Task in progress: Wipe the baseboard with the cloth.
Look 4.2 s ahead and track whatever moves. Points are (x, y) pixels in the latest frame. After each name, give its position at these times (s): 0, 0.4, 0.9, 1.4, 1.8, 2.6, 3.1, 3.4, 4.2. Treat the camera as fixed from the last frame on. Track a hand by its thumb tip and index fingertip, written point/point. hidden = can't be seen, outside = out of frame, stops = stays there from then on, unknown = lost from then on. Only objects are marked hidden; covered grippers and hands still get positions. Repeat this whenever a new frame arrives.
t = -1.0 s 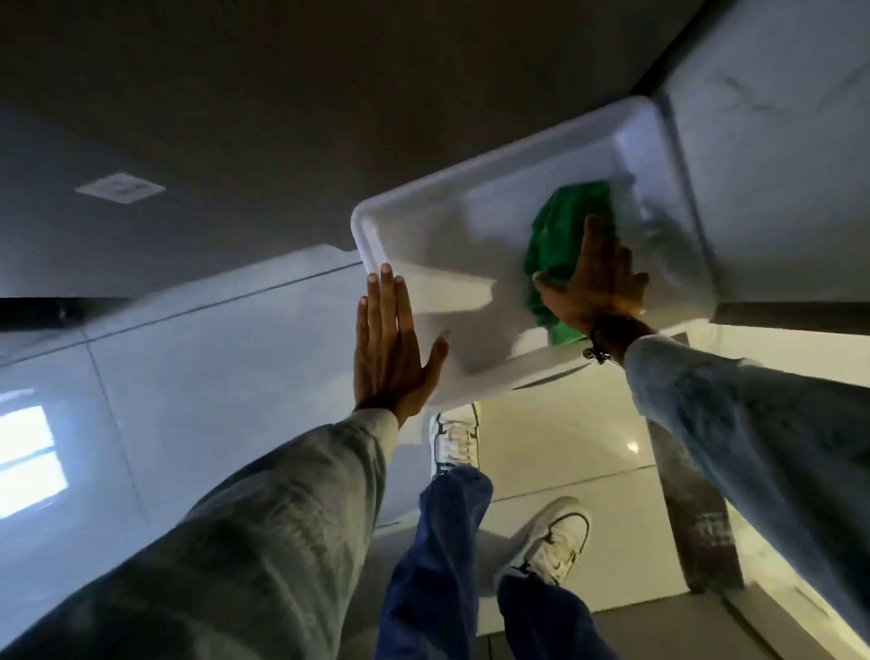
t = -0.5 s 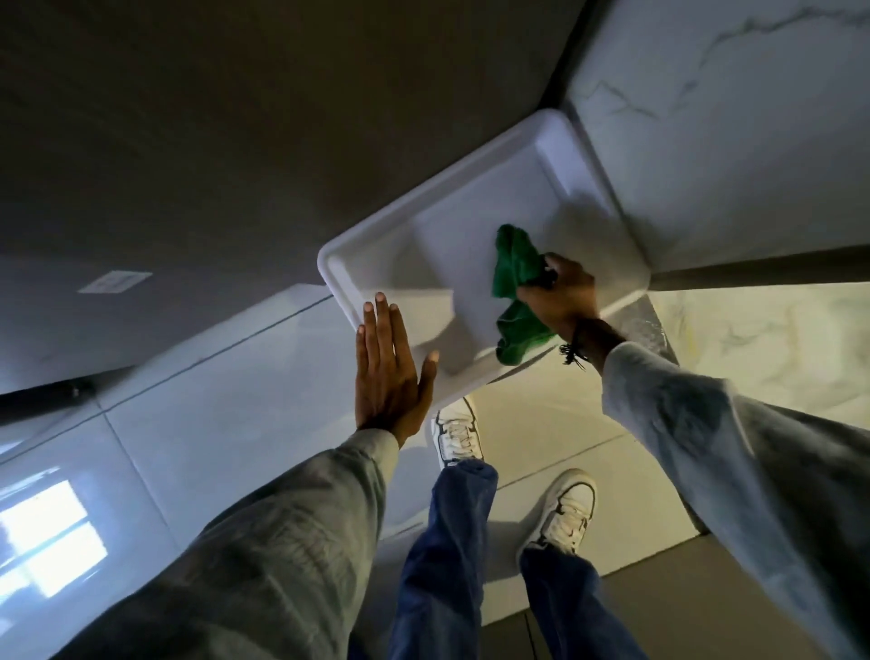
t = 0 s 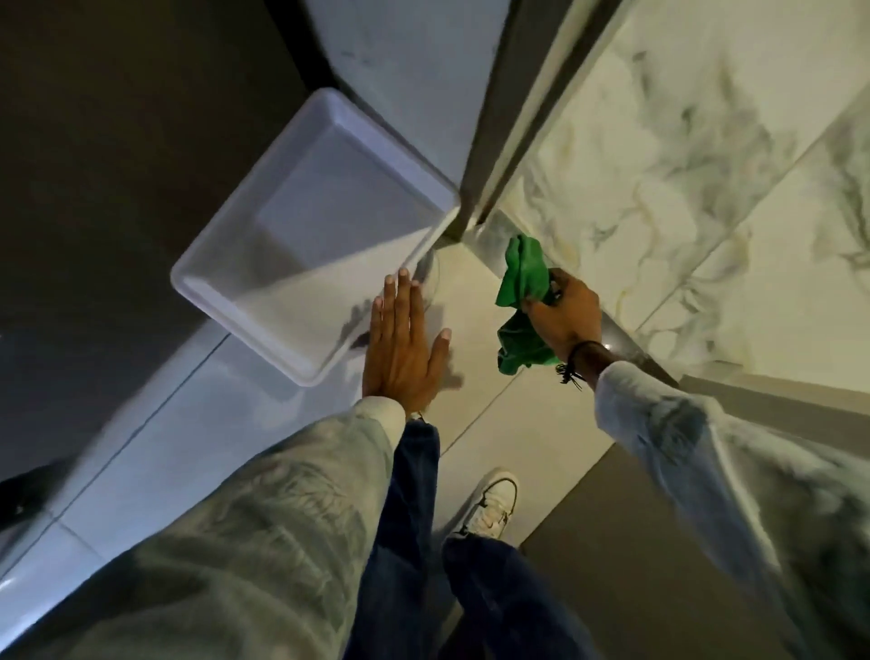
green cloth: (525, 302) (545, 296) (517, 256) (522, 250) (538, 261) (595, 331) (628, 368) (635, 357) (565, 301)
left hand: (444, 331)/(413, 283) (499, 322)/(479, 285) (471, 290)/(455, 265) (468, 289)/(455, 264) (469, 290)/(456, 263) (493, 305)/(477, 277) stops
right hand: (524, 298)/(529, 281) (549, 303)/(556, 285) (493, 245)/(511, 223) (499, 238)/(513, 217) (518, 245)/(536, 227) (578, 316)/(598, 301) (619, 354)/(643, 350) (633, 341)/(656, 352) (548, 286)/(570, 271)

